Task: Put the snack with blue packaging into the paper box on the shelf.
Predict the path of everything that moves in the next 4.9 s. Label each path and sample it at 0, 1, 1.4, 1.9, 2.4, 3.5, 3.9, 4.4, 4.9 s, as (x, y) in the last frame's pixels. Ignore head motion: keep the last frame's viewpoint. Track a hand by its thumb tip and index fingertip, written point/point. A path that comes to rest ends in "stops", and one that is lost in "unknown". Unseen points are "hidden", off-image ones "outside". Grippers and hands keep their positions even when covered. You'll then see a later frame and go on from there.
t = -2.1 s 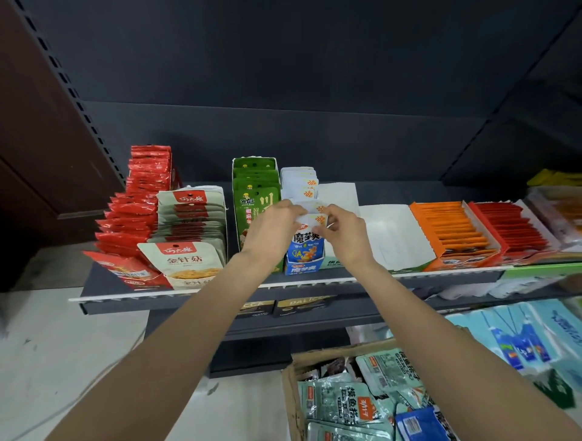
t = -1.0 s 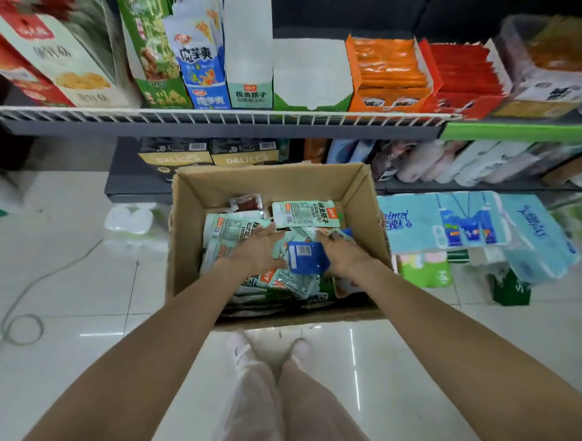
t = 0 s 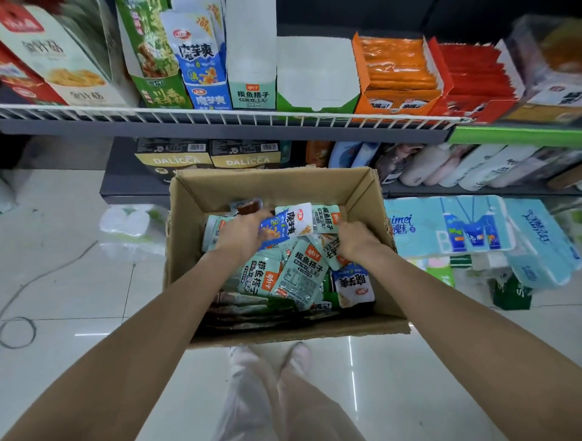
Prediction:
blue and white snack packet: (285, 225) (255, 176) (180, 97) outside outside outside outside outside (194, 9)
blue and white snack packet: (353, 283) (306, 203) (282, 75) outside outside outside outside outside outside
left hand: (271, 228)/(270, 210) (254, 190)/(253, 169) (175, 94)/(173, 91) outside (176, 17)/outside outside outside outside outside
right hand: (345, 244)/(341, 232) (325, 186)/(333, 176) (313, 89)/(325, 75) (184, 12)/(195, 1) outside outside outside outside outside/(202, 8)

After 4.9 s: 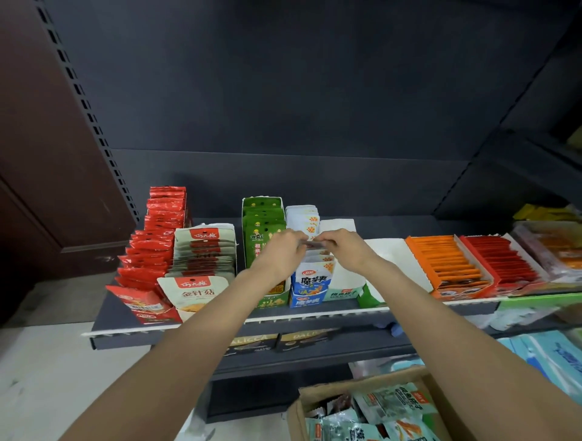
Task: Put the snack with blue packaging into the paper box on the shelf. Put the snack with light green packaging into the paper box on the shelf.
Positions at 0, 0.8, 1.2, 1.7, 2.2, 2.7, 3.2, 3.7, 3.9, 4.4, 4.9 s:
light green snack packet: hidden outside outside (427, 397) (355, 294) (357, 237) (384, 248) (367, 248) (367, 245) (352, 215) (331, 218)
light green snack packet: (409, 431) (409, 431) outside (417, 335) (394, 285) (371, 265) (388, 256) (398, 244) (382, 248) (352, 216) (331, 220)
left hand: (302, 241)/(306, 233) outside/(393, 412) outside/(362, 422) (409, 381)/(382, 366) (330, 286)/(324, 291) (328, 256)/(328, 259) (374, 276)/(371, 272) (364, 242)/(360, 239) (367, 233)/(359, 223) (365, 222)/(361, 217) (342, 210)/(334, 204)
right hand: (324, 239)/(313, 241) (433, 423)/(419, 407) outside/(398, 408) (445, 377)/(453, 373) (414, 313)/(421, 291) (405, 260)/(407, 247) (417, 250)/(409, 249) (425, 230)/(421, 232) (418, 235)/(412, 237) (394, 211)/(390, 205) (359, 214)/(363, 214)

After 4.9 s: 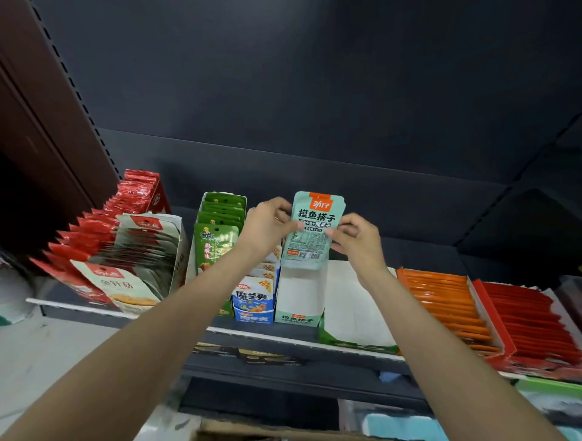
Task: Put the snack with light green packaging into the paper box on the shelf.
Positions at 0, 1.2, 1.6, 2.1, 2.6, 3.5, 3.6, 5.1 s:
light green snack packet: (312, 229) (311, 235) (304, 257) (303, 254) (302, 241) (302, 241) (302, 241) hidden
light green snack packet: (313, 231) (307, 246) (303, 260) (304, 257) (303, 273) stops
pair of light green snack packets: outside outside outside outside outside outside outside (317, 240)
left hand: (302, 221)/(295, 213) (302, 222)/(301, 191) (305, 232)/(298, 226) (306, 222)/(309, 211) (316, 353)/(312, 334) outside outside (297, 223)/(300, 194)
right hand: (327, 230)/(332, 230) (319, 226)/(315, 220) (320, 237)/(322, 235) (330, 235)/(326, 222) (335, 367)/(325, 361) outside outside (315, 246)/(319, 232)

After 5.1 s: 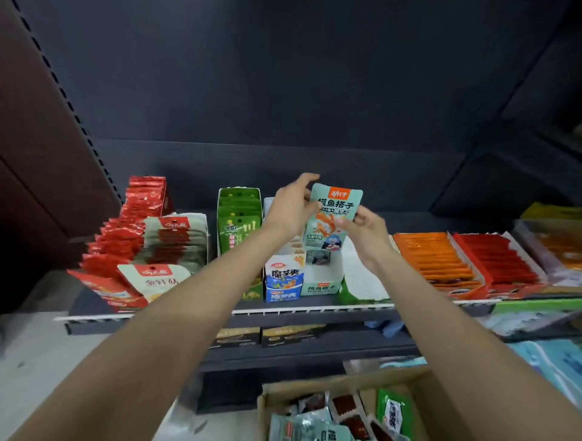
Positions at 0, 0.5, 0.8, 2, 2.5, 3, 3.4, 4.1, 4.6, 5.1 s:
pair of light green snack packets: (330, 216) (321, 237) (321, 241) (304, 217) (304, 217) (304, 217) (304, 217) (304, 217) (304, 217) hidden
light green snack packet: hidden hidden hidden outside outside (377, 433) (391, 415) (335, 268) (326, 224) (318, 244)
light green snack packet: hidden hidden hidden outside outside outside (346, 405) (318, 267) (321, 222) (319, 245)
left hand: (319, 202)/(317, 177) (304, 206)/(313, 202) (312, 210)/(315, 195) outside/(320, 427) outside/(336, 417) outside/(333, 438) (333, 420)/(329, 411) (318, 256)/(318, 265) (317, 203)/(320, 173) (308, 208)/(313, 203)
right hand: (334, 220)/(335, 208) (331, 223)/(334, 216) (332, 221)/(332, 210) outside/(357, 437) (377, 428)/(389, 436) (405, 413)/(411, 418) (412, 394)/(411, 392) (348, 254)/(348, 247) (328, 226)/(328, 215) (328, 222)/(328, 212)

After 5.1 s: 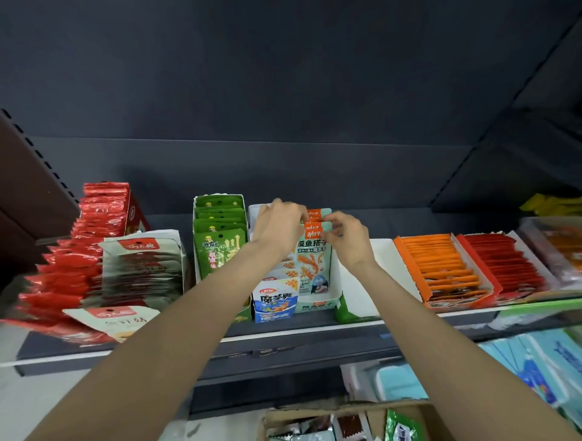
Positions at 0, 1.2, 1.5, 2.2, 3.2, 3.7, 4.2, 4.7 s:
light green snack packet: (313, 257) (323, 276) (323, 276) (323, 276) (323, 276) (323, 276) hidden hidden
light green snack packet: (313, 253) (300, 222) (300, 222) (300, 222) hidden hidden hidden hidden
pair of light green snack packets: hidden outside outside (342, 345) (331, 225) (317, 228) (314, 261) (310, 257)
left hand: (301, 217)/(306, 210) outside outside (346, 364)/(310, 321) (301, 217)/(300, 217) (311, 213)/(305, 199) (305, 223)/(306, 213) (345, 318)/(345, 307)
right hand: (324, 232)/(323, 220) outside outside (374, 368)/(384, 368) (350, 218)/(357, 220) (323, 231)/(327, 225) (324, 237)/(330, 220) (362, 321)/(351, 312)

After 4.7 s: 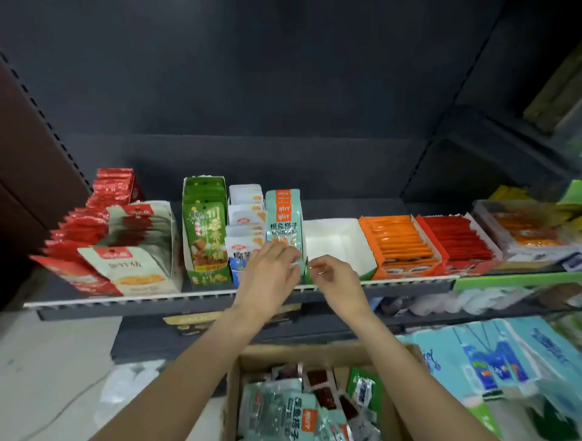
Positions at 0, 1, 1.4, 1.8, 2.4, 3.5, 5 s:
pair of light green snack packets: (284, 414) (280, 407) (318, 415) (319, 375) (295, 240) (282, 232) (295, 259)
light green snack packet: hidden hidden (268, 421) (268, 421) (268, 421) (268, 421) (324, 361)
left hand: (297, 266)/(299, 259) (298, 427)/(276, 405) (287, 400)/(287, 410) (294, 396)/(311, 368) (282, 224)/(281, 218) (281, 217)/(285, 205) (324, 395)/(326, 364)
right hand: (314, 273)/(306, 266) (300, 402)/(303, 400) (329, 360)/(327, 364) (335, 341)/(333, 342) (303, 249)/(306, 237) (301, 235)/(299, 221) (347, 344)/(339, 353)

